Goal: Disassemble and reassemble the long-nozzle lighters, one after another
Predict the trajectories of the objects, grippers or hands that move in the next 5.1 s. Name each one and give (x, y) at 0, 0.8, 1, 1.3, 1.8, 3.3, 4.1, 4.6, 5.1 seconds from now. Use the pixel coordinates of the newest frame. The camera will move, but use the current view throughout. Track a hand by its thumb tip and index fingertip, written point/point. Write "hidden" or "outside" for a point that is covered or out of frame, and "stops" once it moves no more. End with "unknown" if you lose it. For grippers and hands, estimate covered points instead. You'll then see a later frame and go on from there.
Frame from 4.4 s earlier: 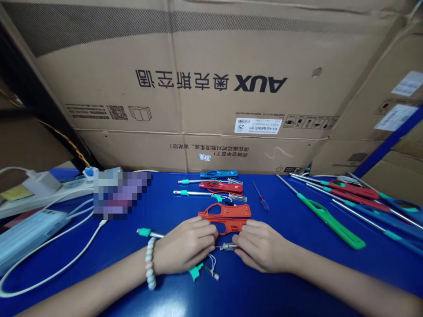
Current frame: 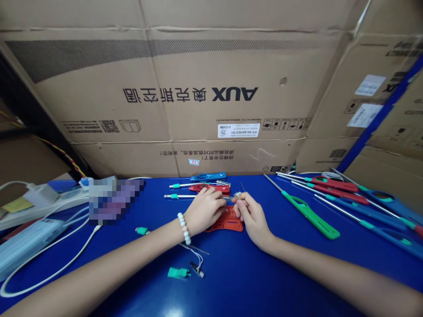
red lighter casing half: (223, 212) (214, 212) (214, 211) (223, 218) (226, 220) (220, 205) (212, 204) stops
red lighter casing half: (225, 225) (225, 225) (225, 225) (225, 225) (228, 227) (222, 211) (213, 210) stops
metal nozzle tube with wires: (165, 239) (165, 239) (165, 239) (165, 239) (165, 239) (165, 239) (180, 216) (179, 216) (176, 220)
small clear gas tank: (236, 198) (235, 199) (235, 199) (237, 203) (236, 203) (234, 200) (221, 216) (219, 214) (219, 213)
left hand: (224, 209)/(224, 212) (207, 212)/(206, 215) (207, 209)/(203, 216) (218, 219)/(212, 224) (221, 229)/(217, 227) (208, 216)/(209, 215) (189, 214)/(189, 219) (186, 217)/(192, 219) (190, 304)/(196, 266)
right hand: (238, 200)/(233, 206) (236, 202)/(232, 207) (236, 202)/(231, 206) (239, 206)/(234, 209) (237, 208)/(232, 211) (235, 203)/(232, 209) (223, 218)/(225, 218) (224, 214)/(225, 216) (225, 213)/(225, 217)

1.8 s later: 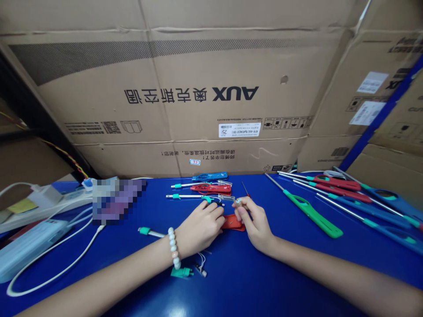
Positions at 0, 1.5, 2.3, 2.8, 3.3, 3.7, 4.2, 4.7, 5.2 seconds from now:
green long-nozzle lighter: (309, 210) (309, 210) (309, 210) (309, 210) (309, 210) (309, 210) (309, 210) (307, 213) (239, 235)
red lighter casing half: (228, 219) (222, 205) (214, 203) stops
red lighter casing half: (230, 226) (224, 211) (215, 209) stops
metal nozzle tube with wires: (159, 234) (159, 234) (182, 216) (181, 216) (178, 219) stops
teal lighter trigger: (182, 272) (182, 272) (182, 272) (182, 272) (181, 272) (194, 232) (207, 220) stops
small clear gas tank: (238, 203) (236, 199) (223, 216) (222, 213) (221, 213) (222, 213) (227, 215) stops
left hand: (222, 228)/(218, 226) (210, 215)/(211, 214) (191, 214)/(191, 218) (188, 217)/(194, 218) (193, 302)/(198, 265) (200, 234)/(199, 236) (208, 221)/(207, 223) (203, 225)/(210, 224) outside/(231, 310)
right hand: (239, 207)/(233, 210) (237, 202)/(234, 209) (225, 217)/(227, 217) (226, 213)/(226, 215) (227, 213)/(227, 216) (230, 210)/(229, 213) (280, 181)/(282, 182) (276, 189)/(279, 186) (225, 236)/(224, 233)

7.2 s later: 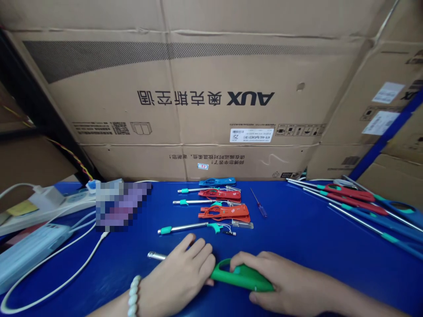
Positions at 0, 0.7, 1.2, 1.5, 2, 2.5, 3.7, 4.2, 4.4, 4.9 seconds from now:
green long-nozzle lighter: (228, 273) (221, 280) (224, 273) (217, 276) (226, 247) (227, 248) (216, 259) stops
small purple-handled screwdriver: (260, 206) (260, 206) (260, 206) (260, 206) (260, 206) (260, 206) (282, 185) (269, 220) (268, 222) (265, 237)
left hand: (217, 274)/(208, 270) (204, 290)/(199, 287) (213, 275)/(204, 273) (208, 285)/(197, 286) (190, 249)/(182, 251) (185, 250)/(177, 252) (222, 310)/(239, 265) (221, 306)/(239, 264) (219, 306)/(239, 266) unknown
right hand: (257, 303)/(233, 277) (244, 287)/(223, 271) (254, 299)/(230, 273) (245, 296)/(221, 275) (248, 261)/(230, 247) (250, 261)/(230, 245) (286, 183)/(284, 181) (273, 211)/(271, 207) (270, 214)/(268, 212) (270, 234)/(263, 233)

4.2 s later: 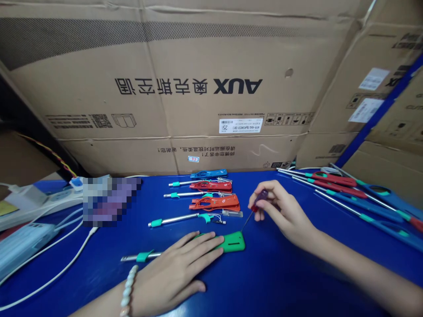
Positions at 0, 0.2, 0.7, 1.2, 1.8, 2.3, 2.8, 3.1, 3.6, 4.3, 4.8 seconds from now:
small purple-handled screwdriver: (255, 208) (254, 209) (249, 223) (248, 224) (251, 223) (252, 223) (251, 220) stops
right hand: (258, 199)/(256, 195) (255, 202)/(253, 200) (255, 220)/(247, 220) (251, 220)/(244, 213) (259, 224)/(250, 217) (259, 218)/(256, 218) (257, 209)/(248, 222) (258, 214)/(253, 216) (258, 210)/(248, 225) (263, 215)/(256, 219) (260, 209)/(252, 221)

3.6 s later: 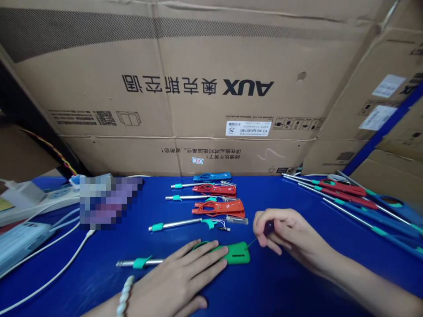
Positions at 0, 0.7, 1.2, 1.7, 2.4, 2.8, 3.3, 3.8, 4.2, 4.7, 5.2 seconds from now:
small purple-handled screwdriver: (264, 231) (266, 231) (263, 229) (263, 230) (265, 226) (271, 205) (259, 196) (261, 203) stops
right hand: (271, 221)/(257, 237) (277, 228)/(266, 230) (272, 221)/(262, 232) (275, 222)/(263, 233) (274, 220)/(267, 218) (286, 195)/(275, 201) (259, 210)/(256, 212) (244, 245)/(243, 253) (246, 242)/(245, 254) (255, 226)/(248, 229) (235, 268)/(225, 252)

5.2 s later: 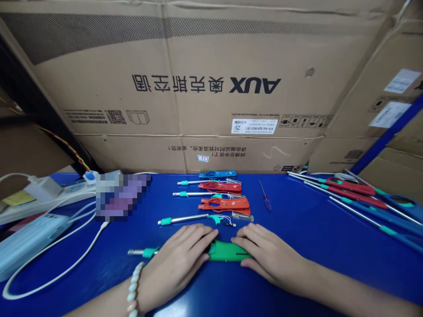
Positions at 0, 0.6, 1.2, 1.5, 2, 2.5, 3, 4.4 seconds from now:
left hand: (208, 255)/(221, 235) (214, 262)/(212, 268) (209, 258)/(213, 265) (210, 263)/(210, 272) (210, 266)/(212, 275) (207, 262)/(211, 269) (204, 260)/(210, 267) (204, 259)/(211, 269)

